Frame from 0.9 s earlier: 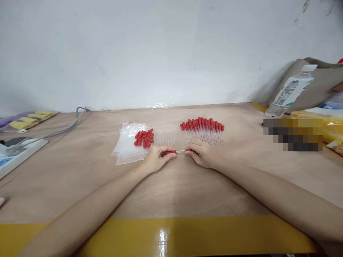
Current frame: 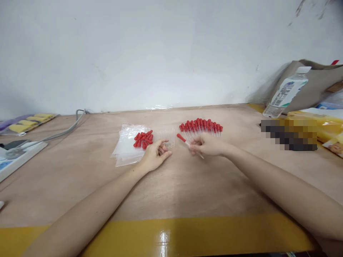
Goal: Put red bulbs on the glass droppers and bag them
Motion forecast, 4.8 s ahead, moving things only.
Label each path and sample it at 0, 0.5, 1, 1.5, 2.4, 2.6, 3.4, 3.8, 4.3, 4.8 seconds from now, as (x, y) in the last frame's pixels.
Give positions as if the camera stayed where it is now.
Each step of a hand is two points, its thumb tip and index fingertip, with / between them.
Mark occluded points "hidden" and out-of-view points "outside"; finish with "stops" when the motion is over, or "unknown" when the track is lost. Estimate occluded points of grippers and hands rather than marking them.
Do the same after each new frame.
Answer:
red rubber bulb: (181, 137) (182, 127) hidden hidden hidden hidden hidden hidden hidden hidden
clear glass dropper tube: (190, 146) (187, 135) hidden hidden hidden hidden hidden hidden hidden hidden
red rubber bulb: hidden hidden hidden hidden (170, 149) (170, 149) (172, 155) (171, 154) (170, 153) (192, 126)
clear glass dropper tube: hidden hidden hidden (177, 139) (184, 143) (180, 148) (181, 154) (181, 153) (180, 152) (198, 135)
left hand: (171, 152)/(171, 142) (172, 154)/(172, 152) (172, 154)/(173, 153) (150, 129)/(147, 129) (173, 151)/(173, 147) (173, 151)/(174, 150) (176, 157)/(179, 156) (176, 156)/(176, 155) (176, 157)/(176, 153) (173, 152)/(174, 148)
right hand: (190, 147)/(193, 154) (187, 130)/(191, 133) (177, 136)/(179, 136) (178, 137)/(182, 137) (191, 145)/(185, 144) (187, 151)/(182, 150) (188, 154)/(183, 155) (186, 153)/(184, 155) (183, 152)/(184, 157) (198, 131)/(197, 135)

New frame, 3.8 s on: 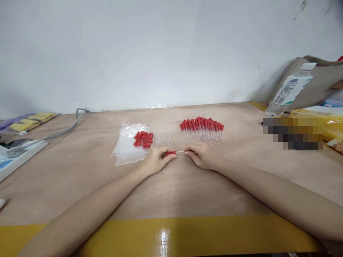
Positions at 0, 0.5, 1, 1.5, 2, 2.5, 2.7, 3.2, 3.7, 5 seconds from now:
red rubber bulb: (171, 153) (171, 152) (193, 125) (194, 121) hidden hidden hidden hidden hidden hidden
clear glass dropper tube: (181, 152) (181, 152) (199, 133) hidden hidden hidden hidden hidden hidden hidden
red rubber bulb: hidden hidden hidden hidden hidden hidden (142, 141) (146, 140) (172, 146) (172, 149)
left hand: (176, 155)/(176, 154) (177, 156)/(177, 152) (173, 152)/(174, 147) (174, 155)/(175, 150) (174, 155)/(175, 150) (158, 139)/(157, 141) (151, 142)/(147, 141) (154, 141)/(153, 142) (171, 148)/(173, 145) (175, 151)/(176, 151)
right hand: (187, 152)/(185, 154) (183, 151)/(184, 157) (199, 130)/(197, 134) (197, 124)/(199, 129) (175, 133)/(179, 136) (190, 147)/(189, 148) (189, 149)/(191, 147) (189, 147)/(192, 149) (190, 145)/(186, 146) (183, 153)/(182, 156)

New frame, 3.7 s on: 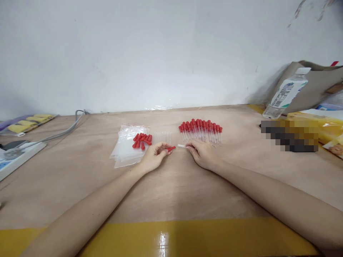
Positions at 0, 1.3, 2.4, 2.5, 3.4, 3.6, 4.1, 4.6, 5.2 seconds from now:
red rubber bulb: (171, 148) (171, 151) (171, 156) (171, 156) (191, 121) (190, 122) hidden hidden hidden
clear glass dropper tube: (184, 146) (181, 153) (181, 154) (181, 155) (199, 129) hidden hidden hidden hidden
clear glass dropper tube: hidden hidden hidden hidden hidden hidden hidden (178, 141) (185, 146)
left hand: (170, 151)/(172, 147) (174, 153)/(175, 153) (177, 159)/(176, 157) (176, 160)/(177, 156) (173, 156)/(176, 152) (173, 156)/(176, 155) (172, 156)/(176, 155) (152, 142)/(152, 142) (153, 140)/(155, 139)
right hand: (189, 147)/(185, 148) (182, 155)/(181, 158) (185, 154)/(184, 157) (184, 155)/(184, 158) (195, 126)/(198, 133) (193, 127)/(195, 131) (175, 134)/(179, 137) (180, 143)/(181, 145) (190, 148)/(191, 150)

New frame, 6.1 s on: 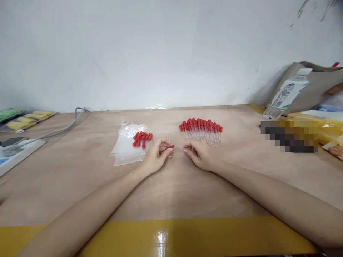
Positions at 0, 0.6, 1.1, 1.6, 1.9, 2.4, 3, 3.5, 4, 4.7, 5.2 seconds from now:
red rubber bulb: (170, 146) (172, 153) (170, 153) (171, 155) (175, 148) (185, 125) hidden hidden hidden hidden hidden
clear glass dropper tube: (182, 148) (181, 153) (181, 153) (181, 154) (186, 149) (189, 133) hidden hidden hidden hidden hidden
clear glass dropper tube: hidden hidden hidden hidden hidden hidden (170, 139) (179, 143) (185, 144) stops
stack of clear zip bags: (128, 143) (128, 143) (128, 143) (128, 143) (128, 143) (128, 143) (128, 143) (128, 143) (136, 142) (130, 142) (130, 143)
left hand: (173, 149)/(170, 145) (175, 155)/(177, 155) (176, 157)/(176, 154) (176, 158)/(176, 155) (174, 156)/(171, 143) (175, 158)/(175, 156) (174, 158)/(175, 157) (149, 135)/(150, 132) (164, 135)/(160, 129) (155, 137)/(157, 138) (152, 134)/(147, 131)
right hand: (186, 151)/(184, 150) (186, 152)/(183, 154) (188, 153)/(186, 154) (184, 154)/(184, 157) (190, 149)/(189, 152) (189, 129)/(191, 133) (172, 135)/(174, 136) (183, 147)/(185, 148) (191, 150)/(193, 150) stops

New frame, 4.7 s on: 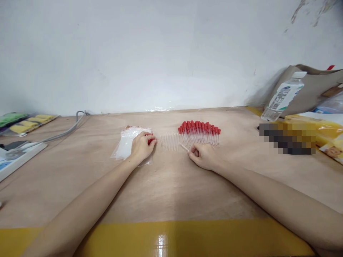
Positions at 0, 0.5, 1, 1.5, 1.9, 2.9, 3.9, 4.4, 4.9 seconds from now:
red rubber bulb: hidden (142, 139) (149, 131) (167, 149) (168, 151) (169, 158) (168, 158) (189, 123) hidden
clear glass dropper tube: (185, 148) (185, 149) (188, 142) (179, 148) (178, 152) (180, 157) (178, 157) (193, 132) hidden
left hand: (154, 140)/(156, 140) (151, 137)/(146, 134) (149, 132)/(147, 133) (169, 153)/(171, 150) (171, 154)/(172, 154) (174, 161)/(175, 162) (174, 160)/(175, 158) (163, 154)/(165, 150) (163, 154)/(165, 150)
right hand: (191, 153)/(194, 155) (190, 153)/(193, 155) (192, 146)/(192, 147) (187, 151)/(182, 150) (183, 155)/(181, 157) (186, 155)/(184, 159) (179, 155)/(181, 163) (193, 131)/(195, 137) (185, 132)/(188, 136)

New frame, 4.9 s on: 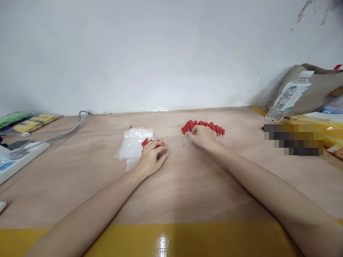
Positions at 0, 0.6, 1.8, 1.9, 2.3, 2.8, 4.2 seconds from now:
red rubber bulb: hidden (152, 147) (171, 154) (172, 154) (174, 158) (175, 158) (182, 130)
clear glass dropper tube: hidden (180, 142) (184, 154) (184, 155) (184, 159) (185, 157) (187, 139)
left hand: (167, 154)/(169, 150) (161, 150)/(153, 150) (175, 155)/(176, 154) (176, 156)/(176, 154) (177, 160)/(179, 159) (178, 162)/(180, 157) (159, 147)/(155, 147)
right hand: (188, 132)/(191, 136) (179, 138)/(182, 138) (190, 158)/(189, 158) (190, 158)/(187, 158) (189, 158)/(187, 161) (188, 157)/(187, 157) (187, 137)/(190, 144)

